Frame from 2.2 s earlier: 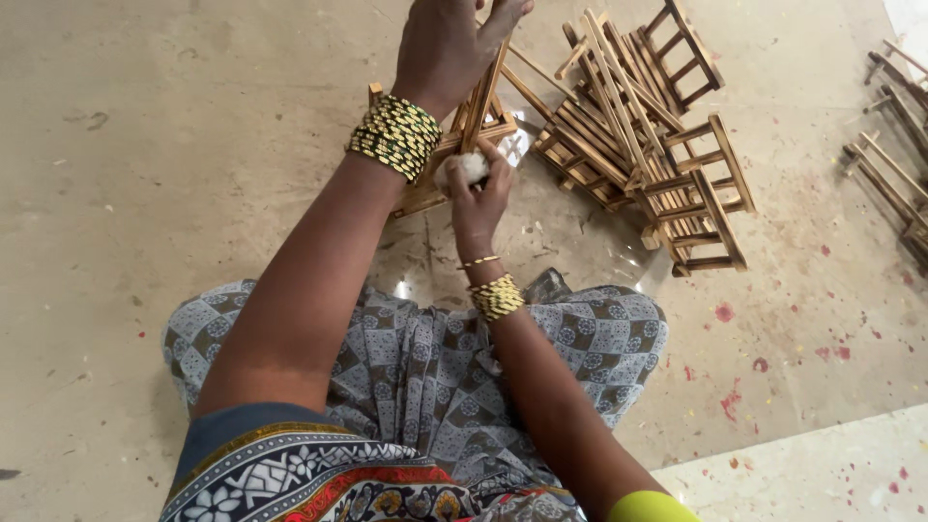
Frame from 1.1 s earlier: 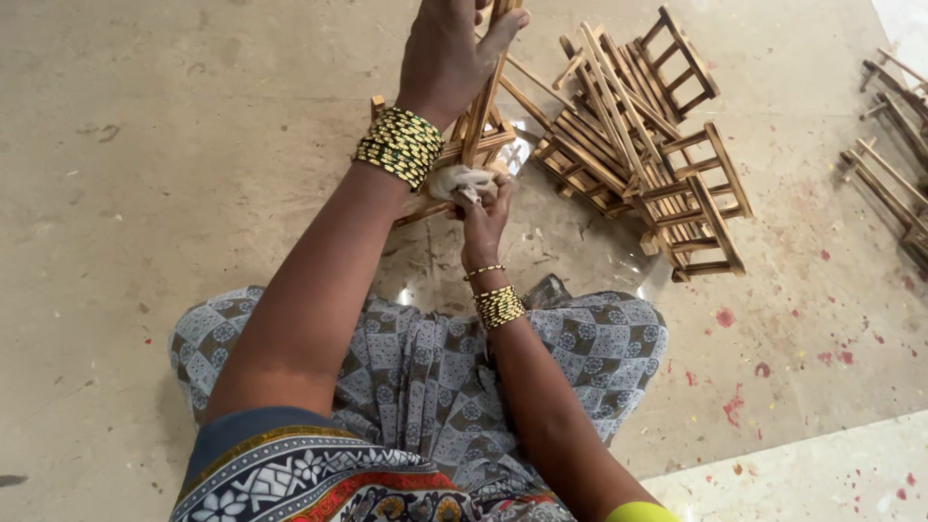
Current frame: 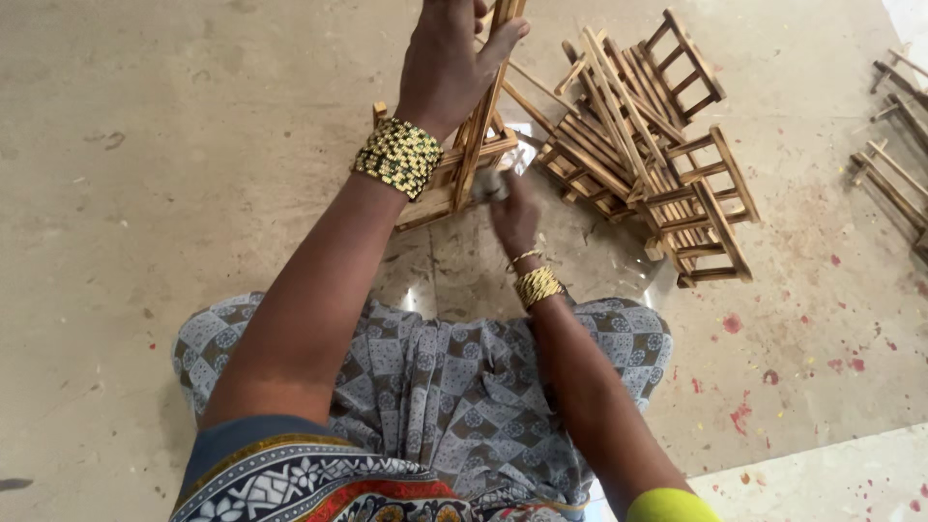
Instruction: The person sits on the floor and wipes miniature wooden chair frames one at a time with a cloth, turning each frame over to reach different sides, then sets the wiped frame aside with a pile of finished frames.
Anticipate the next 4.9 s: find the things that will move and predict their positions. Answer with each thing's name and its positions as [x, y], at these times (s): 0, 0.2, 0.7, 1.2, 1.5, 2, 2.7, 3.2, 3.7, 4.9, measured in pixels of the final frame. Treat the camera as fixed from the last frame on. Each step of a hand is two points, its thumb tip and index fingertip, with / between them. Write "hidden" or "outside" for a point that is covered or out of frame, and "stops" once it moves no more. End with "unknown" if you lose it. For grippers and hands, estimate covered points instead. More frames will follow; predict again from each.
miniature wooden frame with long poles and crossbar: [468, 142] [468, 140] [467, 142] [470, 141] [469, 140] [469, 147] [470, 143] [469, 141] [467, 129] [475, 114]
crumpled off-white cloth: [492, 186] [500, 174] [495, 173] [487, 173] [484, 183] [478, 212] hidden hidden [514, 80] [470, 84]
left hand: [526, 25]/outside [522, 25]/outside [524, 25]/outside [526, 23]/outside [522, 23]/outside [527, 26]/[487, 3] [534, 30]/outside [524, 22]/outside [495, 64]/[489, 19] [453, 85]/[453, 82]
right hand: [493, 187]/[502, 171] [498, 181]/[500, 165] [481, 180]/[499, 169] [482, 185]/[478, 166] [489, 184]/[484, 165] [470, 215]/[477, 199] [431, 214]/[435, 193] [390, 227]/[399, 200] [500, 89]/[527, 51] [477, 103]/[498, 62]

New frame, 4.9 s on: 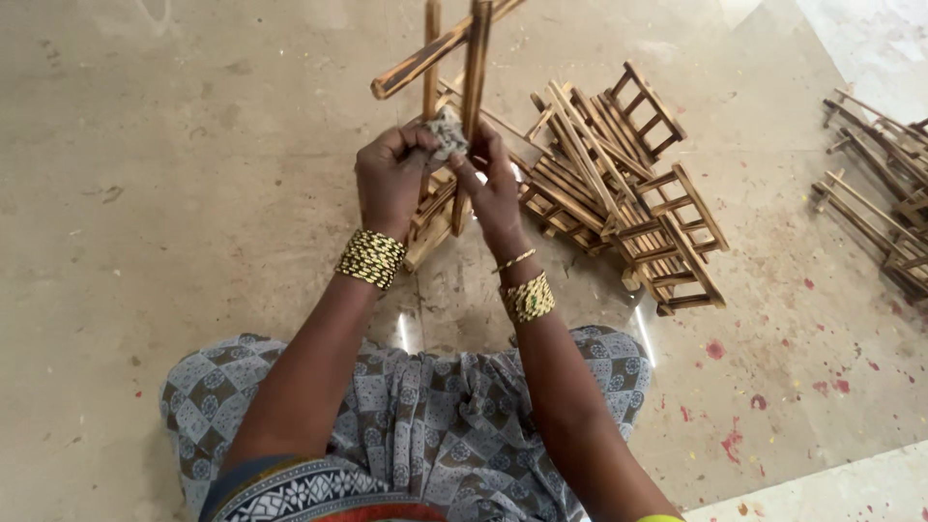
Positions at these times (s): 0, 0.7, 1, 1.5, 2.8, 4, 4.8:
crumpled off-white cloth: [447, 136] [428, 148] [425, 141] [433, 108] [428, 123] [410, 169] [393, 167]
left hand: [432, 138]/[430, 135] [450, 148]/[427, 137] [416, 134]/[411, 119] [450, 128]/[421, 79] [440, 130]/[417, 108] [409, 167]/[401, 141] [390, 182]/[387, 158]
right hand: [455, 153]/[472, 117] [461, 170]/[456, 148] [451, 161]/[451, 146] [451, 171]/[452, 147] [443, 157]/[453, 145] [436, 153]/[446, 140] [435, 150]/[446, 141]

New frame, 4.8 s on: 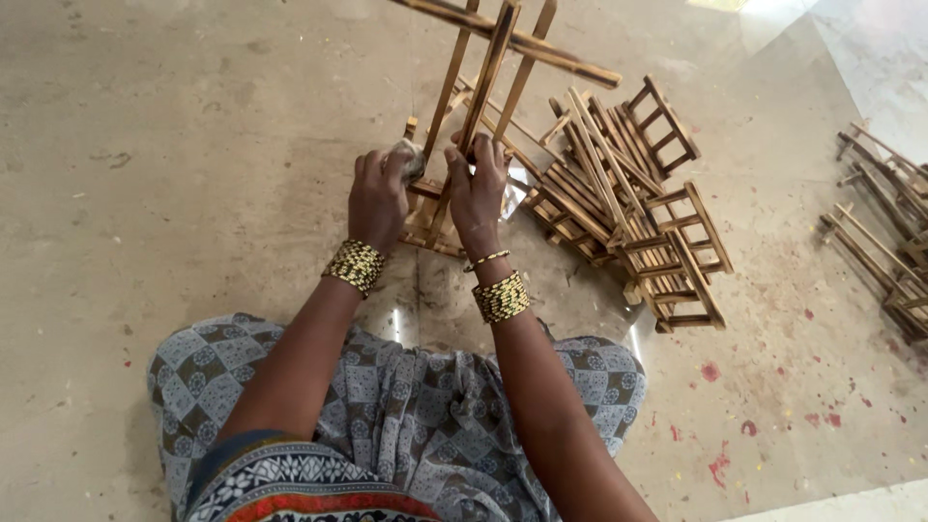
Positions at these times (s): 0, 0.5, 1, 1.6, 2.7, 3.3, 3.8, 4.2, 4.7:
crumpled off-white cloth: [407, 160] [403, 170] [438, 188] [462, 123] [485, 39] [455, 157] [490, 42] [452, 152] [424, 157]
left hand: [403, 175]/[403, 150] [409, 182]/[401, 146] [439, 188]/[430, 181] [483, 124]/[461, 94] [503, 59]/[467, 18] [468, 158]/[440, 142] [512, 49]/[470, 26] [468, 152]/[441, 135] [435, 170]/[434, 134]
right hand: [452, 147]/[463, 139] [458, 150]/[465, 140] [459, 148]/[464, 138] [455, 185]/[459, 165] [452, 177]/[459, 155] [454, 180]/[459, 160] [453, 166]/[458, 163] [454, 170]/[456, 160] [485, 167]/[488, 156]

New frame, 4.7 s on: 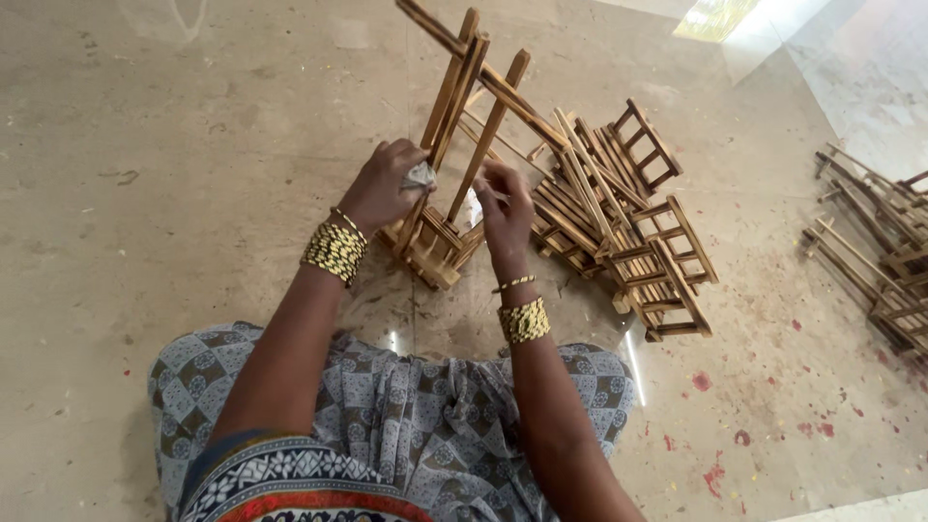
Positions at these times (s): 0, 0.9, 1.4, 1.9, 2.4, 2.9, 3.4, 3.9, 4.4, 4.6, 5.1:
crumpled off-white cloth: [419, 177] [449, 209] [498, 122] [448, 203] [432, 139] [460, 94] [417, 199] [394, 235] [407, 187] [457, 72] [414, 176]
left hand: [430, 189]/[428, 155] [451, 209]/[445, 187] [501, 138]/[489, 105] [436, 201]/[438, 176] [438, 156]/[429, 112] [473, 113]/[453, 69] [427, 205]/[411, 174] [400, 238]/[391, 210] [419, 180]/[405, 157] [475, 90]/[449, 54] [430, 177]/[412, 151]
right hand: [477, 185]/[479, 176] [449, 221]/[450, 210] [446, 225]/[456, 224] [446, 218]/[446, 208] [451, 218]/[451, 206] [448, 215]/[446, 208] [449, 217]/[448, 210] [447, 208]/[448, 206] stops

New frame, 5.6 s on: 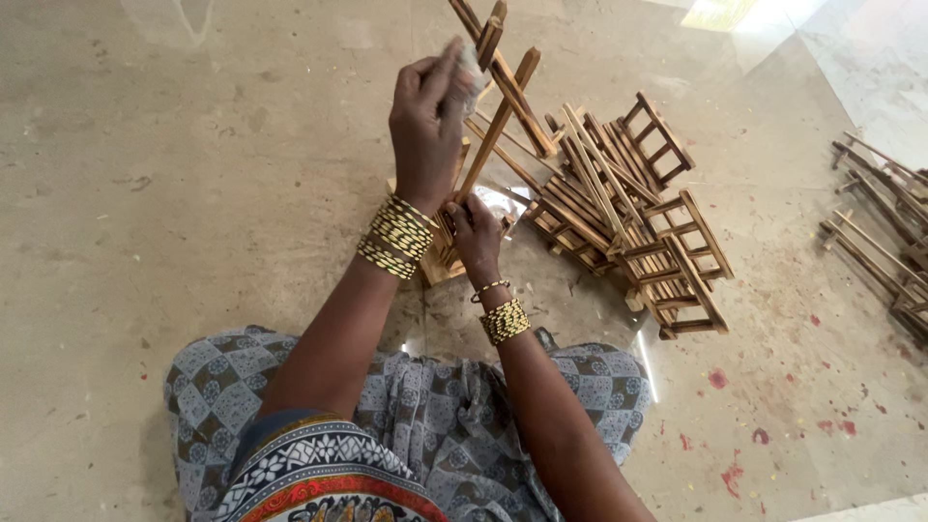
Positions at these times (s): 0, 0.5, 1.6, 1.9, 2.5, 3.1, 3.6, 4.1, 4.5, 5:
crumpled off-white cloth: [463, 78] [417, 173] [473, 149] [490, 122] [463, 172] [468, 177] [444, 53] [429, 160] [399, 221] [456, 198]
left hand: [463, 90]/[453, 53] [431, 168]/[413, 143] [488, 143]/[468, 118] [507, 130]/[483, 103] [480, 165]/[462, 140] [481, 178]/[464, 155] [468, 75]/[433, 35] [443, 158]/[424, 138] [412, 207]/[392, 197] [451, 174]/[456, 173]
right hand: [450, 204]/[452, 201] [445, 203]/[451, 202] [449, 206]/[457, 198] [455, 215]/[461, 211] [452, 201]/[458, 191] [455, 211]/[461, 202] [437, 206]/[442, 198] [447, 204]/[452, 201] [445, 201]/[452, 194] [449, 208]/[463, 185]

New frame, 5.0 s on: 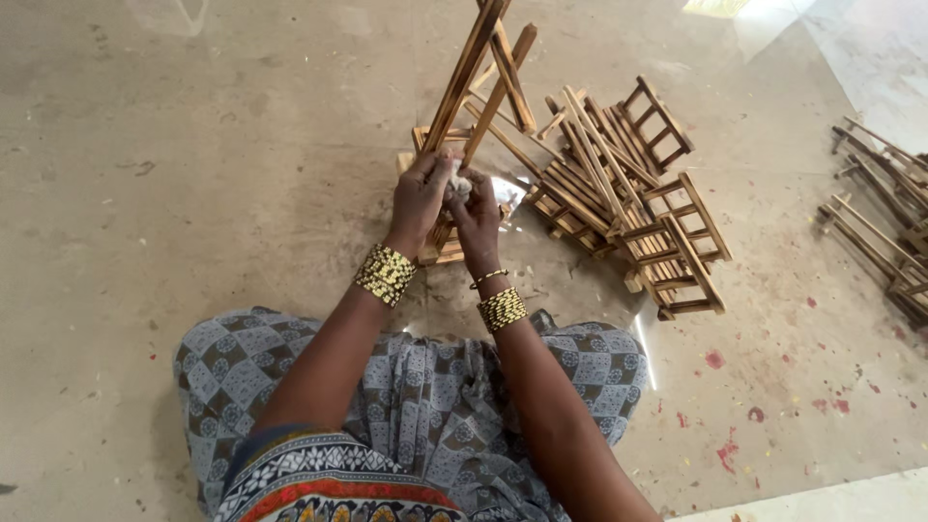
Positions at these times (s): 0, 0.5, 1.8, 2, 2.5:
miniature wooden frame with long poles and crossbar: [458, 154] [457, 156] [434, 171] [438, 176] [426, 175]
crumpled off-white cloth: [457, 183] [498, 148] [474, 140] [497, 63] [455, 168]
left hand: [452, 158]/[457, 157] [495, 90]/[443, 15] [465, 109]/[445, 20] [466, 116]/[460, 31] [446, 113]/[436, 17]
right hand: [450, 193]/[463, 170] [488, 147]/[501, 130] [477, 126]/[490, 108] [493, 80]/[509, 57] [459, 174]/[471, 160]

